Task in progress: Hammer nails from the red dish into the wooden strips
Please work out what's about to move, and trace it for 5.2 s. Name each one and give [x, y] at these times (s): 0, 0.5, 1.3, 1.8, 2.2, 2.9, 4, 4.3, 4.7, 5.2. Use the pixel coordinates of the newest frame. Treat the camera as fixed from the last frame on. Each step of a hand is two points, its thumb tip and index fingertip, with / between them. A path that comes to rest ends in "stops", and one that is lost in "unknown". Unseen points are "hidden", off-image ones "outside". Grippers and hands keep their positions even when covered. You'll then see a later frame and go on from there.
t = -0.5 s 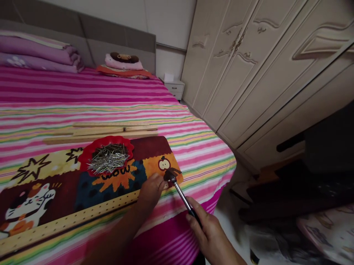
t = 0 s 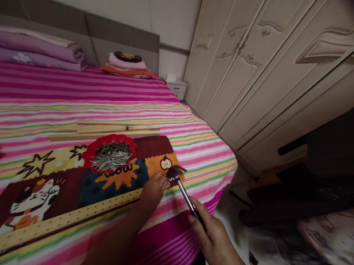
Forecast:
claw hammer with black grip: [187, 199] [194, 199] [196, 202] [196, 202] [195, 200] [199, 202] [199, 204] [187, 201] [181, 201] [188, 197]
small steel nail: hidden hidden hidden hidden [114, 152] [156, 176] [163, 181] [164, 182] hidden hidden
left hand: [166, 179]/[166, 186] [134, 167]/[138, 165] [118, 161]/[120, 163] [118, 158]/[118, 161] [121, 152]/[117, 152] [159, 178]/[157, 176] [162, 181]/[161, 183] stops
right hand: [191, 216]/[186, 195] [197, 218]/[195, 196] [198, 217]/[196, 198] [198, 218]/[196, 199] [197, 216]/[195, 198] [201, 216]/[196, 200] [201, 220]/[196, 200] [192, 218]/[185, 196] [186, 217]/[179, 196] [193, 212]/[187, 194]

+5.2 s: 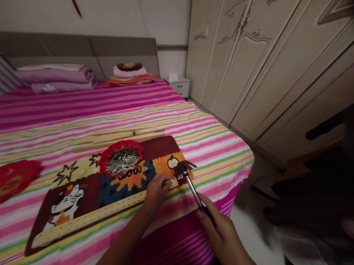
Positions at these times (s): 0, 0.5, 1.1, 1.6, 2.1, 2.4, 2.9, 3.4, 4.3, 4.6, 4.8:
claw hammer with black grip: [195, 194] [202, 201] [202, 203] [203, 204] [203, 206] [203, 206] [203, 202] [185, 200] [201, 195] [199, 198] [199, 199]
small steel nail: hidden hidden hidden [150, 173] [163, 178] [165, 179] [167, 181] hidden hidden hidden hidden
left hand: [170, 182]/[171, 183] [128, 166]/[132, 164] [133, 163]/[133, 166] [151, 171]/[148, 171] [166, 177]/[162, 178] [167, 178]/[163, 180] [166, 182]/[167, 183] [166, 183]/[165, 187] [150, 178]/[153, 177] [127, 166]/[132, 164] [130, 167]/[134, 168]
right hand: [201, 210]/[194, 192] [202, 202]/[201, 196] [201, 202]/[200, 198] [202, 202]/[201, 197] [203, 201]/[200, 198] [203, 201]/[200, 198] [203, 206]/[199, 196] [191, 215]/[183, 195] [200, 196]/[200, 189] [199, 198]/[197, 193] [199, 198]/[197, 194]

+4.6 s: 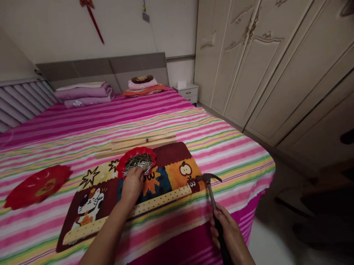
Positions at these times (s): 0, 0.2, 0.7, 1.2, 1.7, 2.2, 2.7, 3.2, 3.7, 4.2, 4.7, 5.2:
claw hammer with black grip: [214, 208] [214, 208] [214, 210] [216, 213] [216, 213] [216, 210] [194, 209] [194, 209] [214, 207] stops
small steel nail: hidden hidden [145, 166] [168, 187] [175, 189] [176, 191] hidden hidden hidden hidden hidden hidden
left hand: [142, 172]/[146, 170] [144, 172]/[148, 174] [148, 166]/[146, 167] [170, 186]/[167, 186] [175, 189]/[175, 191] [175, 191]/[176, 194] [174, 191]/[174, 196] [174, 192]/[174, 195] [153, 184]/[157, 182] [142, 173]/[146, 173] [145, 169]/[146, 173] [147, 172]/[144, 173]
right hand: [214, 207]/[212, 202] [214, 207]/[212, 203] [214, 207]/[212, 202] [215, 207]/[212, 203] [214, 208]/[212, 203] [214, 210]/[212, 201] [200, 225]/[193, 205] [200, 225]/[193, 204] [213, 205]/[212, 201] stops

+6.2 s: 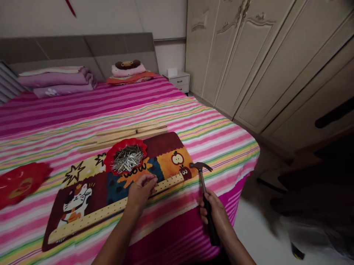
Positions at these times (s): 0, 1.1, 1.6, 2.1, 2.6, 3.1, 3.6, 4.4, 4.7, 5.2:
claw hammer with black grip: [205, 196] [203, 195] [180, 199] [181, 197] [204, 191] stops
small steel nail: [157, 178] [163, 182] hidden hidden hidden hidden hidden hidden hidden hidden
small steel nail: hidden hidden hidden hidden hidden hidden [124, 158] [140, 171] [151, 181] [157, 183]
left hand: [159, 178]/[155, 179] [162, 183]/[163, 184] [162, 183]/[161, 188] [161, 183]/[162, 187] [137, 172]/[141, 171] [130, 163]/[132, 164] [126, 158]/[125, 158] [138, 174]/[139, 171] [151, 182]/[150, 180] [157, 182]/[156, 182]
right hand: [205, 191]/[203, 189] [203, 195]/[201, 188] [188, 215]/[178, 195] [189, 215]/[180, 195] [203, 189]/[202, 185] stops

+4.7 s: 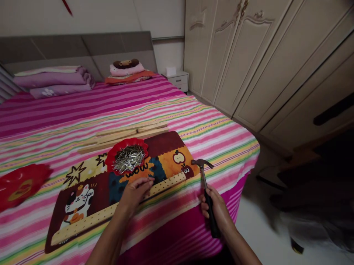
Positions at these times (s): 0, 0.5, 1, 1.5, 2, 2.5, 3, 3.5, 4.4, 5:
claw hammer with black grip: [206, 191] [206, 191] [199, 194] [173, 200] [188, 188] [199, 192] stops
small steel nail: [153, 180] [159, 182] [161, 183] hidden hidden hidden hidden hidden hidden hidden
small steel nail: hidden hidden hidden hidden hidden hidden hidden [130, 174] [149, 179] [145, 182]
left hand: [154, 181]/[153, 180] [160, 182]/[158, 181] [159, 185]/[161, 186] [160, 184]/[159, 190] [160, 185]/[163, 186] [130, 167]/[134, 165] [125, 166]/[128, 169] [131, 175]/[129, 175] [147, 185]/[150, 176] [146, 183]/[145, 184]
right hand: [206, 188]/[204, 185] [205, 188]/[204, 185] [200, 201]/[197, 189] [180, 220]/[174, 199] [189, 200]/[188, 187] [198, 190]/[198, 189] stops

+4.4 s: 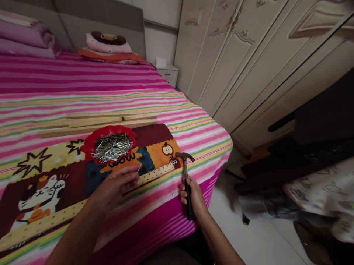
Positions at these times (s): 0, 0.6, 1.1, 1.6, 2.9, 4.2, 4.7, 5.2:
claw hammer with black grip: [186, 182] [186, 182] [187, 182] [186, 182] [167, 188] [187, 184] stops
small steel nail: [139, 169] [135, 171] [140, 175] [140, 171] [143, 177] hidden hidden hidden
left hand: [138, 174]/[139, 166] [137, 171]/[134, 173] [139, 177]/[138, 174] [143, 172]/[139, 171] [143, 177]/[144, 179] [116, 167]/[121, 165] [115, 154]/[116, 157] [112, 153]/[114, 156]
right hand: [186, 178]/[186, 178] [186, 178]/[187, 179] [186, 178]/[187, 179] [186, 178]/[186, 178] [172, 202]/[166, 185] [186, 181]/[186, 179] [186, 183]/[187, 183] [186, 182]/[187, 183]

